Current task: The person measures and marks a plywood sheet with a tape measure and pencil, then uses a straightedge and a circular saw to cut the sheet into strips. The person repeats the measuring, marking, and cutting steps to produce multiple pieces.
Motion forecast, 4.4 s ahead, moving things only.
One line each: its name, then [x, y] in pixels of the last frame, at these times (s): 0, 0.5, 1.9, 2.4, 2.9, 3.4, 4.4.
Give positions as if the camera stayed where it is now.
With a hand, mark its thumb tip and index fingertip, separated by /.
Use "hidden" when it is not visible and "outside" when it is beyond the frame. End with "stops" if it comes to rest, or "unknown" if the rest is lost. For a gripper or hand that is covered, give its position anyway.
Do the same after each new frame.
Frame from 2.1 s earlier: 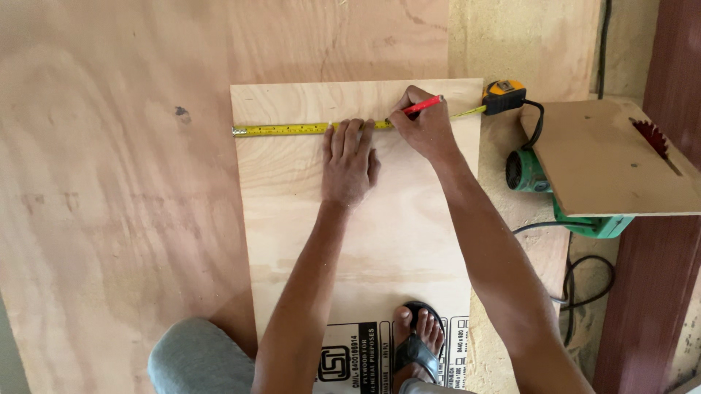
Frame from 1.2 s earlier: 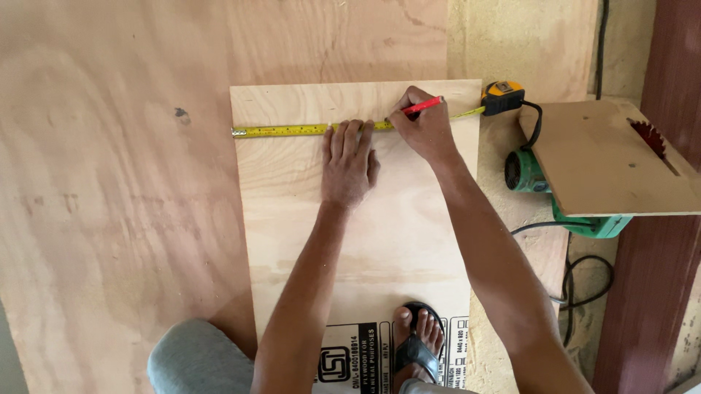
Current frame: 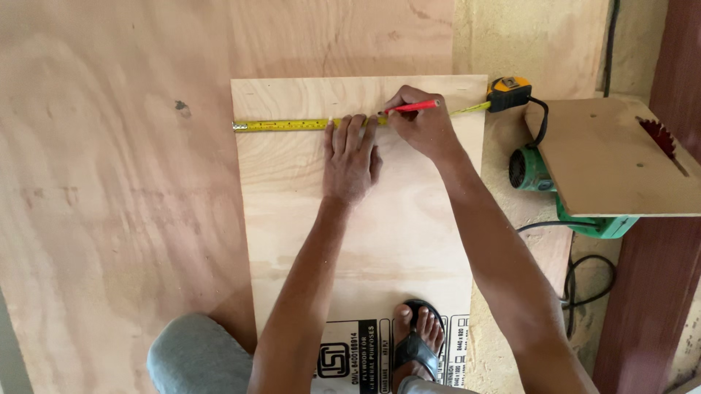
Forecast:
yellow and black tape measure: [508, 94] [510, 94] [428, 275] outside outside outside outside
red pencil: [411, 107] [446, 97] [461, 270] outside outside outside outside
left hand: [376, 150]/[373, 117] [376, 150]/[374, 118] [395, 279]/[401, 271] [401, 393]/[405, 392] outside outside outside
right hand: [393, 109]/[392, 108] [425, 96]/[424, 96] [429, 264]/[436, 268] outside outside outside outside

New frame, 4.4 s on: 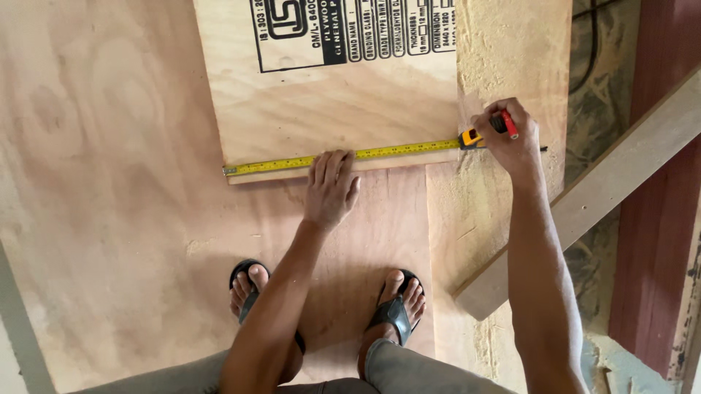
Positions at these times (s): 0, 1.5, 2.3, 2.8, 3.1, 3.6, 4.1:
yellow and black tape measure: [474, 137] [499, 135] [482, 121] stops
red pencil: [509, 124] [538, 124] [400, 145] stops
right hand: [474, 118]/[488, 115] [501, 118]/[513, 115] [380, 140]/[383, 141] [379, 150]/[387, 152] stops

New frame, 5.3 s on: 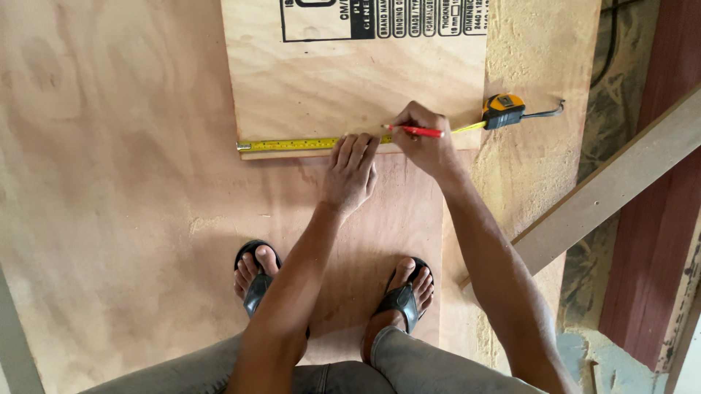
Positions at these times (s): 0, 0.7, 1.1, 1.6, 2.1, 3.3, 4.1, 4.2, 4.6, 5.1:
yellow and black tape measure: [503, 111] [509, 106] [506, 109] [446, 150] [259, 157] [167, 217] stops
red pencil: [416, 130] [470, 116] [536, 104] [481, 146] [289, 180] [212, 210] stops
plywood sheet with black stamp: [357, 70] [357, 70] [357, 70] [357, 70] [357, 70] [397, 3] outside stops
long brown straightedge strip: [594, 197] [594, 197] [594, 197] [594, 197] [594, 197] [594, 197] [612, 184] [631, 201] outside [458, 70]
left hand: [371, 164]/[374, 136] [369, 164]/[374, 135] [375, 157]/[378, 135] [398, 155]/[402, 136] [256, 134]/[229, 133] [312, 170]/[275, 112] [462, 142]/[478, 106] [479, 117]/[485, 84] [421, 96]/[429, 65] [428, 126]/[426, 95]
right hand: [396, 126]/[398, 128] [451, 95]/[447, 96] [512, 95]/[523, 89] [453, 151]/[452, 129] [283, 176]/[269, 143] [491, 116]/[494, 122] [535, 206]/[595, 220] [569, 218]/[606, 231] outside [417, 171]/[486, 124]

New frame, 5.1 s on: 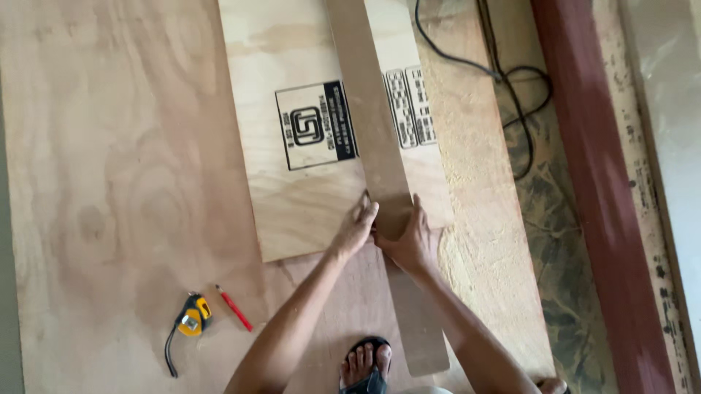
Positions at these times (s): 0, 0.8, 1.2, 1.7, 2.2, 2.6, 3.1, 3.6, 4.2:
long brown straightedge strip: [383, 164] [361, 156] [366, 161] [369, 167] [373, 163] [372, 160] [368, 155] [347, 72] outside
left hand: [376, 205]/[371, 183] [343, 205]/[337, 179] [350, 211]/[339, 182] [353, 214]/[340, 184] [354, 211]/[342, 182] [354, 211]/[342, 181] [333, 164]/[343, 140] [347, 134]/[339, 115] [323, 65]/[314, 53]
right hand: [378, 240]/[421, 196] [387, 253]/[392, 241] [390, 245]/[392, 235] [391, 241]/[393, 225] [393, 240]/[394, 225] [391, 237]/[393, 222] [387, 234]/[395, 237] [393, 209]/[394, 209] [345, 53]/[346, 28]

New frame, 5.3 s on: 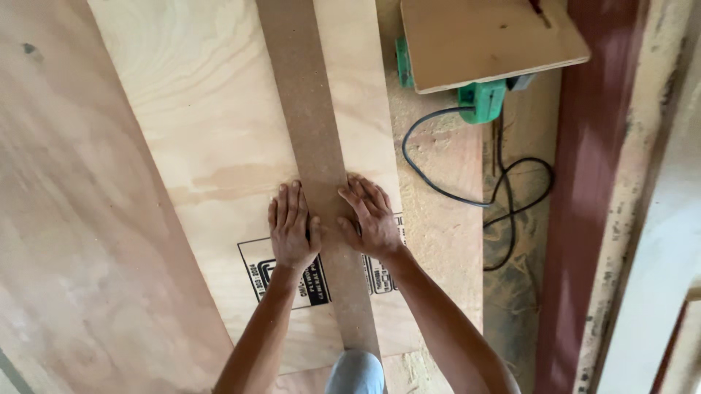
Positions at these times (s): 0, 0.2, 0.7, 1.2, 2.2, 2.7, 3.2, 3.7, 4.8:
long brown straightedge strip: [320, 164] [324, 166] [324, 171] [338, 275] [339, 275] [339, 269] [337, 263] [336, 256] [332, 235]
green circular saw with wooden base: [485, 57] [485, 57] [485, 57] [574, 367] outside outside outside outside outside
left hand: [314, 216]/[301, 190] [353, 225]/[340, 200] [352, 222]/[344, 195] [346, 217]/[337, 190] [355, 267]/[353, 244] [356, 271]/[355, 248] [356, 271]/[354, 248] [356, 274]/[354, 250] [359, 272]/[357, 245]
right hand: [345, 220]/[347, 190] [362, 204]/[361, 182] [501, 85]/[489, 73] [586, 275]/[587, 254] outside outside outside outside [413, 346]/[416, 346]

